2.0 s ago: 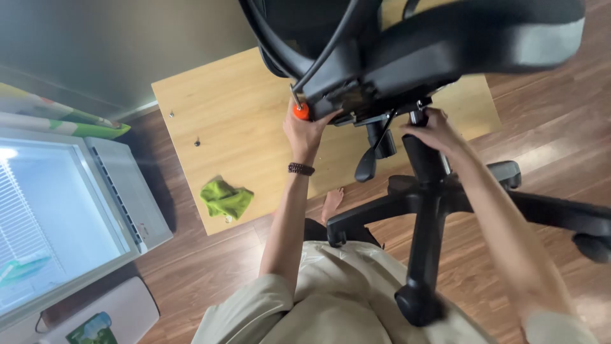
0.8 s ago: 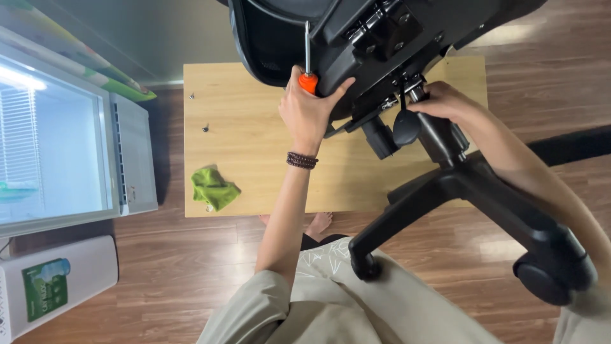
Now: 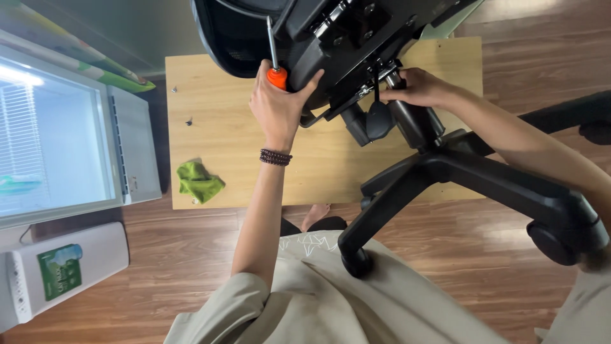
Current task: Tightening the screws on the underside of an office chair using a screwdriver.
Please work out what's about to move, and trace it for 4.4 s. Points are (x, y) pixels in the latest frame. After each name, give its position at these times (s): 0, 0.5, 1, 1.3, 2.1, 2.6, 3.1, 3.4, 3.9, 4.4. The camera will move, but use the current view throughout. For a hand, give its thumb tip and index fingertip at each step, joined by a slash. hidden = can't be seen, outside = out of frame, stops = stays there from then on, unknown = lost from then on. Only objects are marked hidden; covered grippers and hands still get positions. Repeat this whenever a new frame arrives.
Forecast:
black office chair: (377, 59) (374, 62) (384, 62) (392, 53) (385, 53) (385, 63) (391, 64) (394, 67) (397, 73) (395, 72)
orange and blue screwdriver: (277, 75) (279, 71) (298, 71) (307, 68) (311, 102) (347, 160) (358, 118) (360, 120) stops
left hand: (321, 71)/(283, 78) (322, 69)/(283, 75) (339, 73)/(298, 69) (341, 74)/(305, 68) (329, 87)/(313, 52) (339, 99)/(313, 51) (331, 97)/(312, 49) (332, 99)/(314, 50) stops
right hand: (382, 99)/(404, 97) (420, 108)/(416, 72) (433, 214)/(428, 188) (320, 110)/(326, 94) (301, 102)/(304, 104) (331, 138)/(339, 134) (340, 102)/(349, 100) (343, 104)/(348, 103) stops

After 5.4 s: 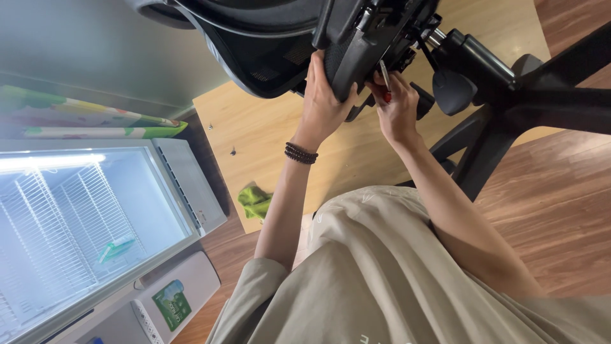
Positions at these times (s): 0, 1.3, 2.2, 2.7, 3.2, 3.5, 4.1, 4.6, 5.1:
orange and blue screwdriver: (388, 95) (393, 96) (379, 106) (381, 107) (391, 161) (372, 177) (413, 115) (413, 113) (417, 108)
right hand: (370, 82)/(377, 78) (370, 82)/(372, 81) (373, 76)/(368, 92) (376, 74)/(369, 97) (381, 148)/(375, 140) (374, 186)/(375, 166) (410, 126)/(421, 110) (417, 113)/(417, 125) (415, 114)/(423, 111)

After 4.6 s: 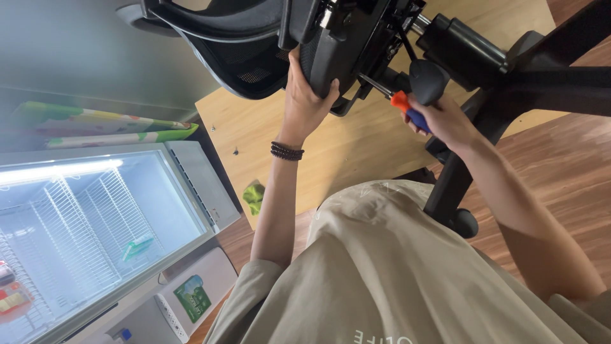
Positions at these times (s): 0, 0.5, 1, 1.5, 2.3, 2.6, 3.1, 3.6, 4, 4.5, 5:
right hand: (403, 100)/(405, 112) (400, 101)/(410, 98) (397, 109)/(407, 108) (398, 101)/(403, 113) (392, 101)/(398, 108) (390, 108)/(397, 101) (396, 98)/(396, 108) (396, 95)/(391, 105) (388, 109)/(395, 101) (389, 102)/(391, 103) (387, 101)/(391, 108)

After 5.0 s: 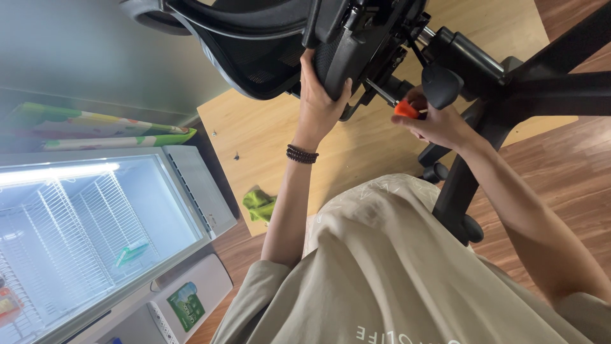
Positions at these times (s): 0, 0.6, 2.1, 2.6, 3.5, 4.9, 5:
black office chair: (401, 29) (400, 30) (405, 28) (405, 28) (402, 27) (401, 11) (401, 13)
right hand: (397, 110)/(399, 117) (399, 111)/(401, 112) (404, 102)/(390, 122) (403, 108)/(405, 117) (400, 113)/(406, 107) (396, 104)/(405, 106) (396, 100)/(394, 118)

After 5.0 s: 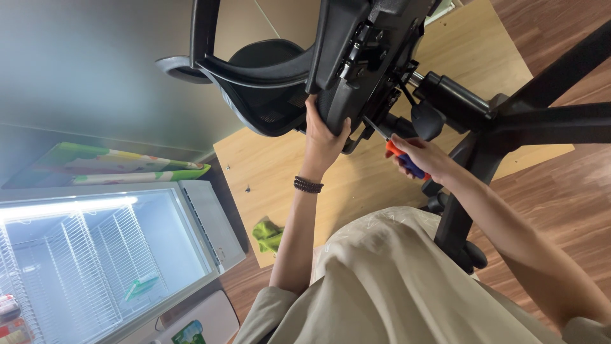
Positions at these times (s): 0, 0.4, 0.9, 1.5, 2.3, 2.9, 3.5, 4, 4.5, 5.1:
right hand: (391, 139)/(391, 154) (388, 149)/(396, 141) (387, 155)/(401, 144) (391, 146)/(402, 145) (394, 149)/(407, 144) (393, 140)/(393, 152) (397, 146)/(402, 138) (391, 149)/(407, 138) (396, 151)/(408, 136) (396, 148)/(403, 145)

